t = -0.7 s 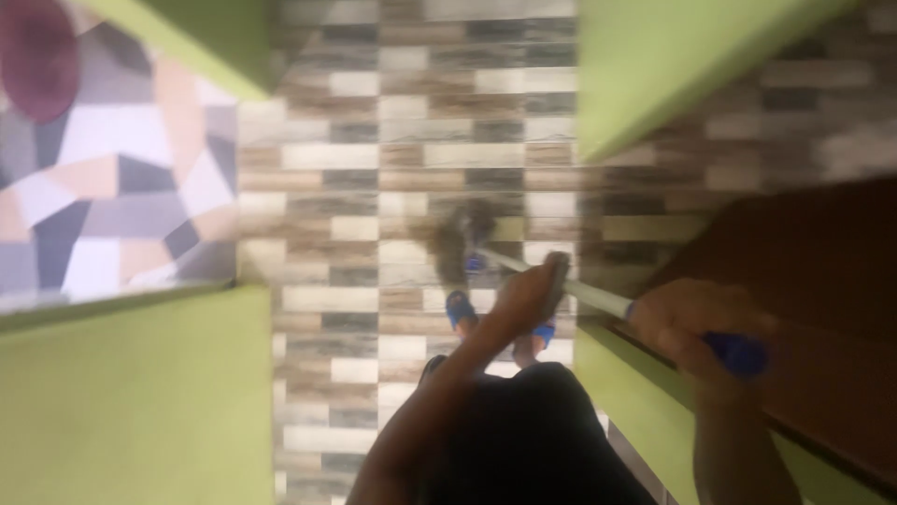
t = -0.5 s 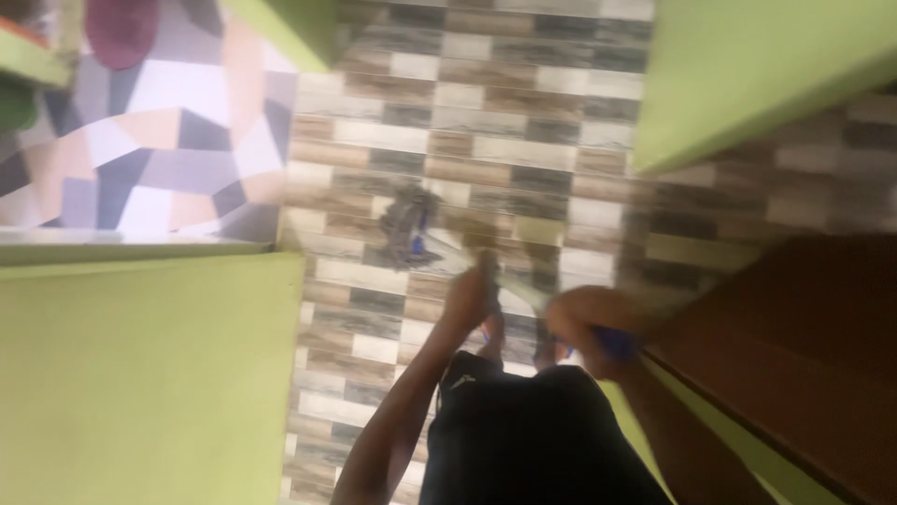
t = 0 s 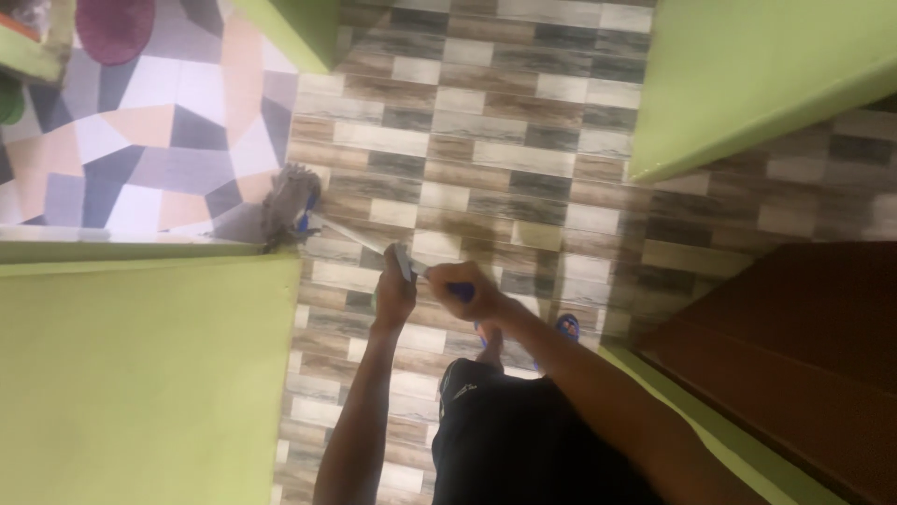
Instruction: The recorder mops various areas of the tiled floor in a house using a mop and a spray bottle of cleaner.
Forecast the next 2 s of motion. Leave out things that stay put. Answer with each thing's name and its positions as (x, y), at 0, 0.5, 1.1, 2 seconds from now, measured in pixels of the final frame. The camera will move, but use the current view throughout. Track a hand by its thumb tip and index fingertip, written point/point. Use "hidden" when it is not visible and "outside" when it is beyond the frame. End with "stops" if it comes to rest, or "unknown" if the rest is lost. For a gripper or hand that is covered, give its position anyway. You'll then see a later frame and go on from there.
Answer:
mop with white pole and blue grip: (364, 243) (674, 266) outside outside
gray smartphone: (404, 262) (632, 255) (856, 245) outside
left hand: (413, 266)/(395, 242) (642, 270)/(627, 234) (857, 270)/(869, 226) outside
right hand: (437, 290)/(440, 291) (806, 305)/(817, 325) outside outside

